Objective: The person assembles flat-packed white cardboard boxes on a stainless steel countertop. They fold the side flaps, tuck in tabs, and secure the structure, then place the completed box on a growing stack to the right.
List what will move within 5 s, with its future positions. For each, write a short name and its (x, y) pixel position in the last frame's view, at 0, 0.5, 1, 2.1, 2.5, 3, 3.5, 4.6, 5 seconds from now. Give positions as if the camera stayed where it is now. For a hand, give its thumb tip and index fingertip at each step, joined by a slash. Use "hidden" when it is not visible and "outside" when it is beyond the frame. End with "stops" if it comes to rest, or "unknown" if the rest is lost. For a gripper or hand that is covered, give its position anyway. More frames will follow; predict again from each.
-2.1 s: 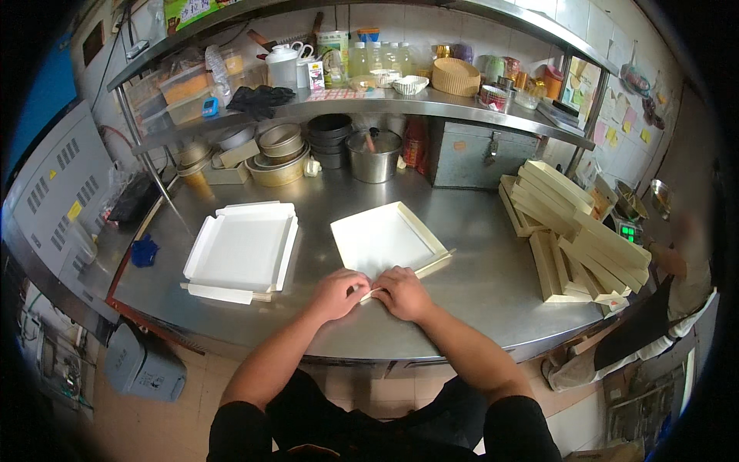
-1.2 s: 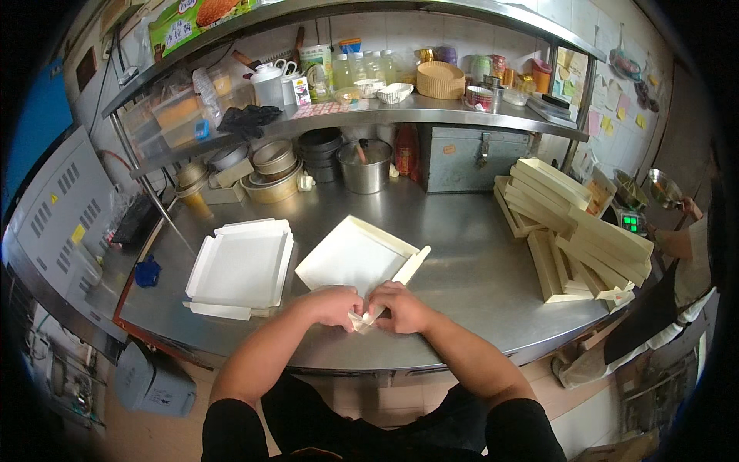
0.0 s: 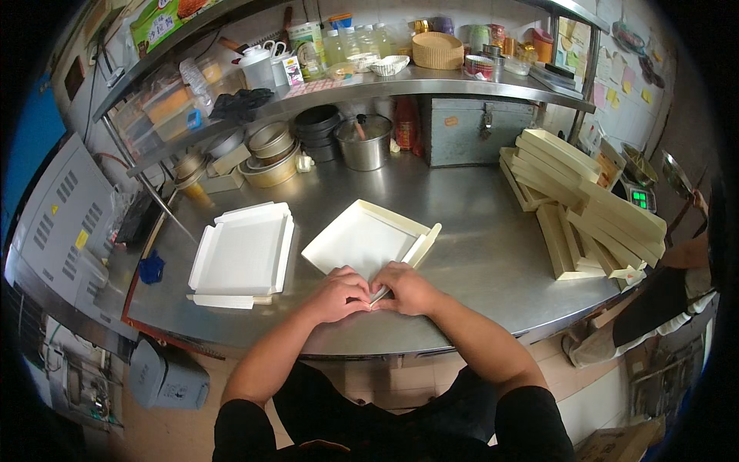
cream and white cardboard box: (366, 244) (365, 245) (368, 243) (387, 232) (391, 231) (391, 230) (393, 236) (387, 244) (387, 246)
left hand: (367, 312)/(364, 302) (368, 310)/(360, 302) (371, 307)/(365, 299) (375, 293)/(368, 284) (370, 286)/(363, 280) (364, 281)/(358, 276) (363, 295)/(361, 275) (355, 302)/(356, 283) (354, 303)/(355, 284)
right hand: (377, 308)/(376, 291) (379, 309)/(378, 301) (376, 300)/(378, 285) (388, 295)/(380, 278) (391, 287)/(384, 272) (389, 287)/(382, 268) (382, 295)/(374, 278) (379, 319)/(376, 302) (379, 320)/(377, 303)

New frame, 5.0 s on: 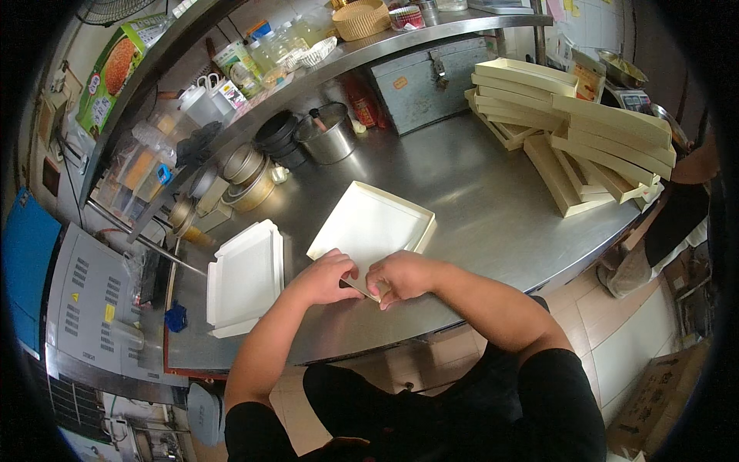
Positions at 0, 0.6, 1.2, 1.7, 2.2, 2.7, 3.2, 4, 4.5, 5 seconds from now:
cream and white cardboard box: (372, 232) (370, 233) (370, 233) (369, 233) (362, 237) (358, 245) (371, 221) (594, 84) (570, 72) (579, 76)
white cardboard box blank with flaps: (245, 277) (245, 277) (245, 277) (245, 277) (245, 277) (245, 277) (245, 277) (244, 279) (244, 266) (352, 263)
left hand: (356, 298)/(352, 278) (357, 297)/(352, 277) (358, 296)/(351, 279) (359, 298)/(352, 280) (369, 308)/(363, 302) (375, 314)/(368, 304) (343, 284)/(329, 265) (270, 311)/(269, 309) (250, 292)/(249, 292) (406, 307)/(401, 299)
right hand: (385, 308)/(378, 291) (385, 308)/(377, 292) (384, 308)/(378, 291) (385, 309)/(377, 292) (380, 308)/(373, 293) (384, 313)/(383, 303) (401, 243)/(389, 236) (632, 109)/(622, 93) (582, 106)/(578, 89) (421, 314)/(394, 286)

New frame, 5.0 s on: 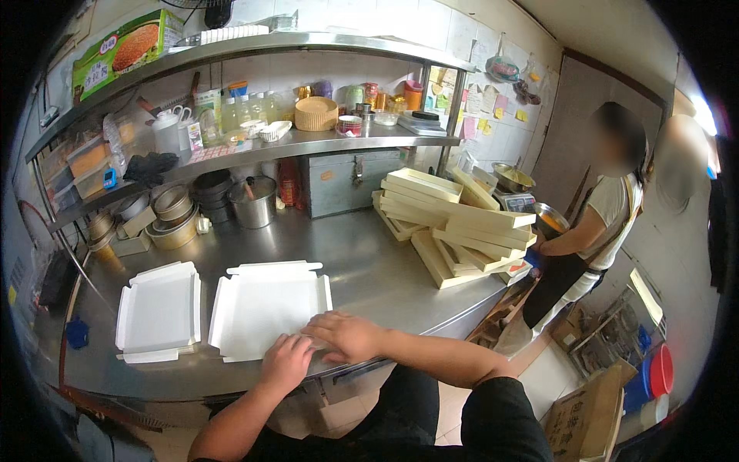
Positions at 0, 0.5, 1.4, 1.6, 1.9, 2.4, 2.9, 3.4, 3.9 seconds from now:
white cardboard box blank with flaps: (270, 310) (268, 308) (277, 306) (278, 304) (284, 296) (277, 293) stops
left hand: (312, 352)/(308, 344) (271, 351)/(273, 344) (274, 349)/(273, 346) (283, 347)/(281, 345) (269, 348)/(266, 343) (254, 346)/(254, 341) (268, 349)/(266, 336) (274, 352)/(273, 341) (268, 357)/(271, 343)
right hand: (326, 357)/(305, 331) (320, 347)/(314, 339) (352, 256)/(349, 239) (325, 320)/(316, 307) (308, 339)/(300, 329) (285, 341)/(278, 336) (282, 348)/(281, 341) stops

